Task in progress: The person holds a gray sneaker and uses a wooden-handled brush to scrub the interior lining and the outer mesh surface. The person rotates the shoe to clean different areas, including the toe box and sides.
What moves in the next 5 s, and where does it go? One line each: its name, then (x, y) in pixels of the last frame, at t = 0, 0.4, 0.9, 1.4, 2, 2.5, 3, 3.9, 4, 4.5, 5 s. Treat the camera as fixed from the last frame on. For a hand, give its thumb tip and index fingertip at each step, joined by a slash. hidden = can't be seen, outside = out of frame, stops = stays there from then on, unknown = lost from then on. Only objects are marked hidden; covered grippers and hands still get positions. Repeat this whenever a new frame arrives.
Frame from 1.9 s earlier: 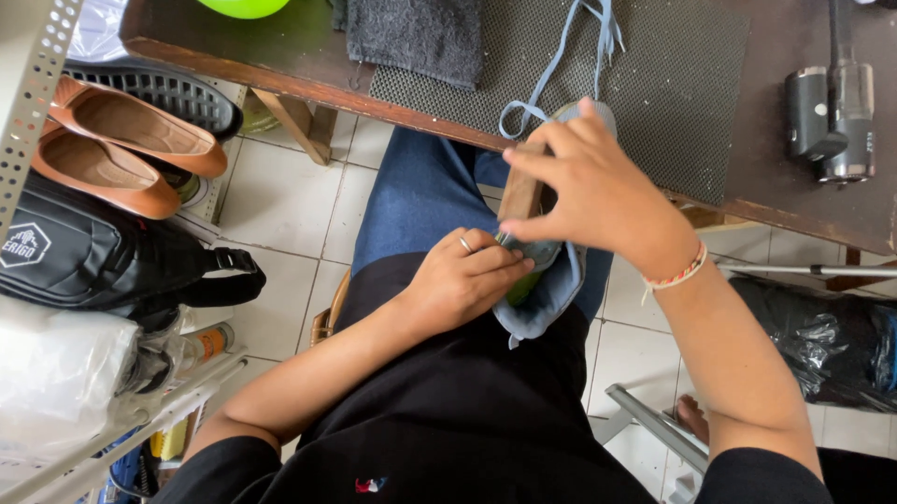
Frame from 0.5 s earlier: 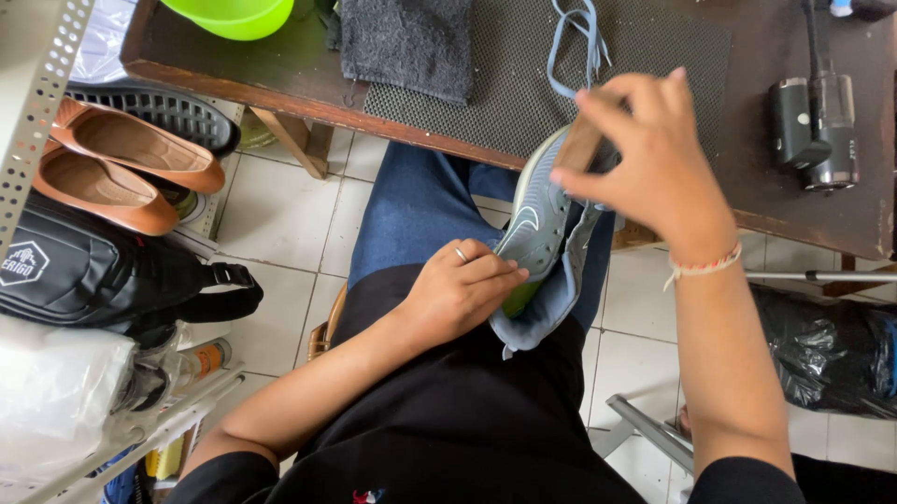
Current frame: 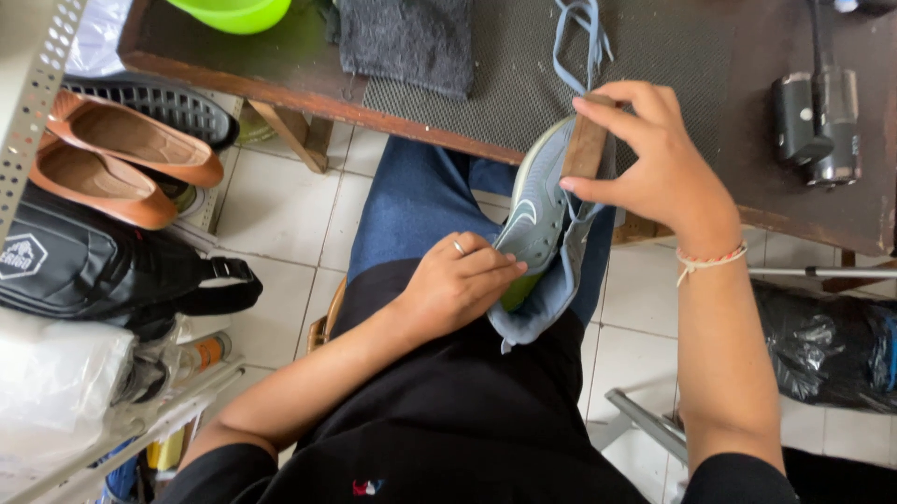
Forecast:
gray-blue laced sneaker: (544, 232) (546, 233) (554, 234) (556, 232) (552, 233) (558, 232) (552, 230) (547, 237) (548, 237) (565, 231) (570, 227)
wooden scrub brush: (586, 143) (589, 149) (598, 127) (601, 87) (589, 158) (623, 136) (613, 164) (657, 254) (653, 256) (644, 258) (651, 245)
left hand: (516, 273)/(526, 264) (516, 270)/(526, 263) (522, 271)/(530, 264) (519, 271)/(528, 264) (520, 273)/(522, 271) (522, 273)/(526, 271) (515, 268)/(518, 268) (609, 227)/(619, 199) (610, 201)/(614, 201) (624, 65)/(621, 31) (565, 37)/(542, 42)
right hand: (568, 186)/(575, 105) (575, 194)/(574, 117) (571, 162)/(595, 87) (570, 113)/(611, 45) (561, 196)/(587, 117) (594, 169)/(643, 95) (581, 202)/(625, 123) (719, 276)/(656, 216) (714, 275)/(651, 218) (696, 276)/(638, 226) (694, 273)/(656, 220)

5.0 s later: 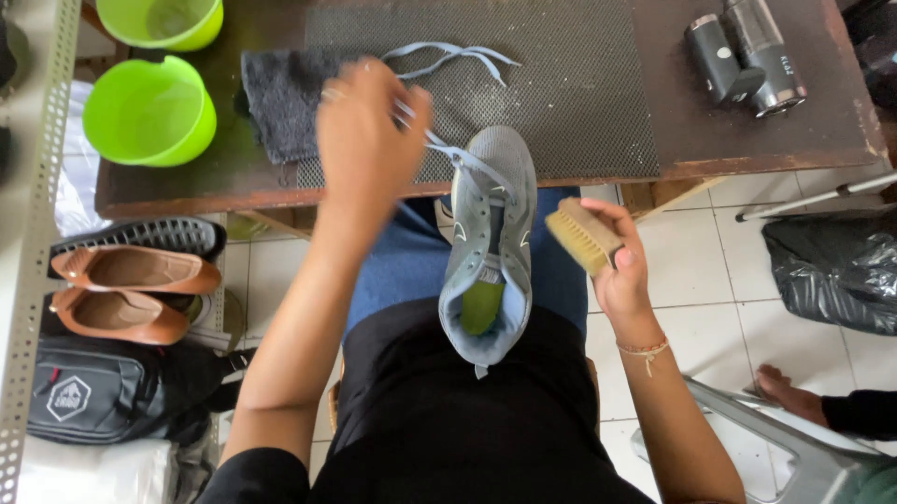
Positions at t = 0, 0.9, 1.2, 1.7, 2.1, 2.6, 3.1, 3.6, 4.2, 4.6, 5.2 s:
gray-blue laced sneaker: (491, 246) (481, 254) (473, 253) (469, 252) (446, 253) (452, 256) (449, 255) stops
wooden scrub brush: (583, 237) (525, 237) (517, 197) (504, 227) (477, 277) (488, 247) (473, 229) (462, 292) (484, 272) (483, 328) (489, 243)
left hand: (416, 89)/(396, 102) (484, 241)/(461, 260) (482, 238)/(455, 264) (472, 246)/(450, 268) (441, 251)/(423, 276) (463, 284)/(436, 294) (442, 281)/(437, 292) (435, 277)/(430, 289) (434, 275)/(428, 287) (427, 272)/(420, 286) (426, 273)/(420, 288)
right hand: (623, 254)/(587, 209) (514, 295)/(544, 205) (488, 239)/(539, 157) (482, 280)/(506, 175) (465, 340)/(460, 233) (480, 308)/(492, 206) (460, 280)/(490, 194) (451, 353)/(463, 250) (477, 328)/(494, 231) (485, 395)/(475, 283) (489, 302)/(504, 199)

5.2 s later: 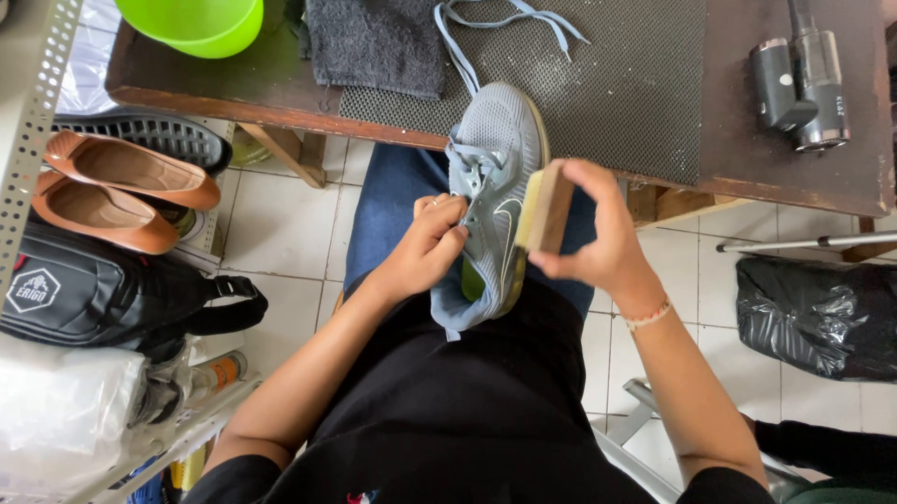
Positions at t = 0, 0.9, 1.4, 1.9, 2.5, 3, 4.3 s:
wooden scrub brush: (545, 209) (528, 194) (553, 144) (558, 112) (518, 228) (553, 207) (518, 279)
right hand: (530, 267)/(572, 167) (499, 250)/(548, 153) (526, 200)/(572, 106) (529, 159)/(583, 68) (498, 287)/(525, 182) (531, 260)/(597, 175) (504, 342)/(545, 257)

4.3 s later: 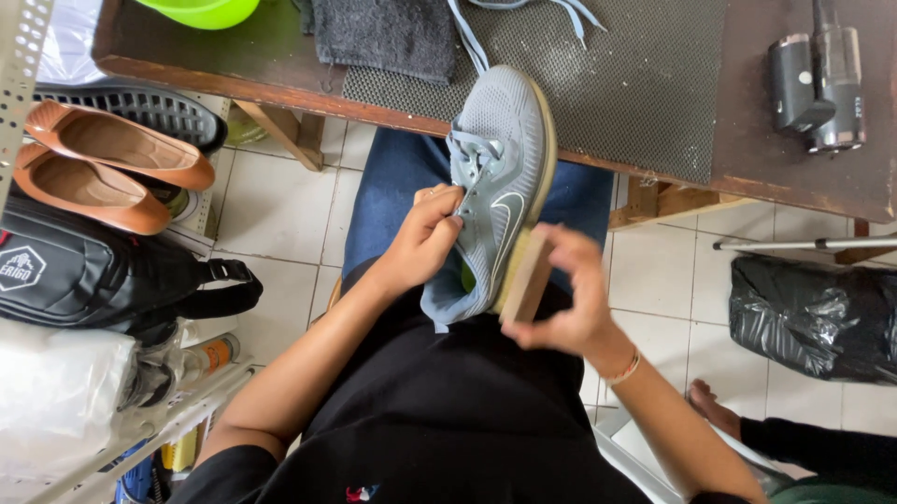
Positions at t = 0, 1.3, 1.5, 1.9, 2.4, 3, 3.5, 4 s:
wooden scrub brush: (524, 277) (511, 245) (480, 317) (491, 314) (522, 280) (535, 280) (551, 304) (532, 264)
left hand: (459, 216)/(450, 230) (455, 214)/(446, 230) (456, 216)/(445, 232) (458, 216)/(448, 233) (458, 221)/(454, 235) (459, 264)/(442, 225) (471, 247)/(457, 236) (446, 210)/(455, 235)
right hand: (507, 341)/(554, 256) (497, 302)/(524, 208) (466, 364)/(462, 289) (480, 370)/(486, 282) (501, 338)/(551, 241) (529, 318)/(560, 244) (542, 343)/(574, 263) (503, 316)/(559, 220)

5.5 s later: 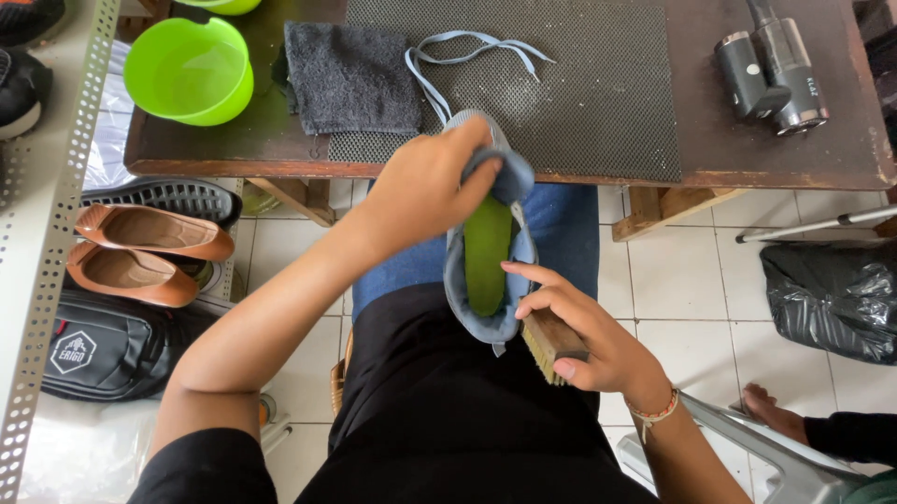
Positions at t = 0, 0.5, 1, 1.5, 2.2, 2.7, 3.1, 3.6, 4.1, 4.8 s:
gray-blue laced sneaker: (488, 232) (481, 225) (474, 228) (471, 233) stops
wooden scrub brush: (554, 342) (564, 321) (503, 183) (501, 157) (479, 176) (499, 135) (484, 160) (480, 175) (477, 182) (501, 171)
left hand: (491, 166)/(482, 153) (485, 107)/(494, 123) (506, 93)/(497, 125) (487, 88)/(483, 121) (475, 77)/(489, 109) (466, 69)/(488, 101) (467, 77)/(495, 107) (468, 99)/(491, 123) (460, 106)/(495, 125) (469, 124)/(501, 155)
right hand: (549, 374)/(515, 317) (587, 361)/(542, 277) (480, 223)/(510, 148) (485, 193)/(510, 112) (476, 219)/(473, 141) (485, 174)/(521, 84) (477, 205)/(489, 115) (479, 226)/(477, 129) (468, 222)/(473, 134) (474, 210)/(534, 127)

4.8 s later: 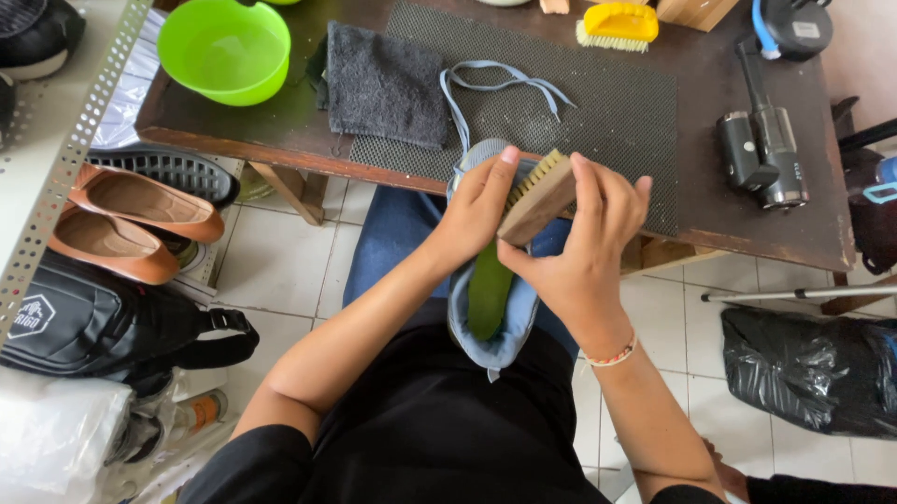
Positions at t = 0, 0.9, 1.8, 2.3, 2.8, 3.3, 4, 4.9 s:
gray-blue laced sneaker: (492, 259) (495, 258) (502, 256) (495, 269) (494, 278) (491, 265) stops
wooden scrub brush: (537, 199) (543, 200) (585, 189) (516, 232) (506, 247) (526, 217) (562, 229) (597, 163)
left hand: (513, 149)/(534, 183) (522, 160)/(564, 154) (506, 162)/(557, 158) (501, 145)/(548, 142) (495, 149)/(542, 150) (518, 164)/(549, 181) (529, 214)/(531, 213) (512, 173)/(495, 203)
right hand: (501, 231)/(579, 163) (497, 224)/(594, 164) (535, 212)/(630, 166) (484, 290)/(538, 192) (492, 319)/(514, 206) (499, 276)/(551, 180) (524, 264)/(585, 203) (551, 182)/(634, 129)

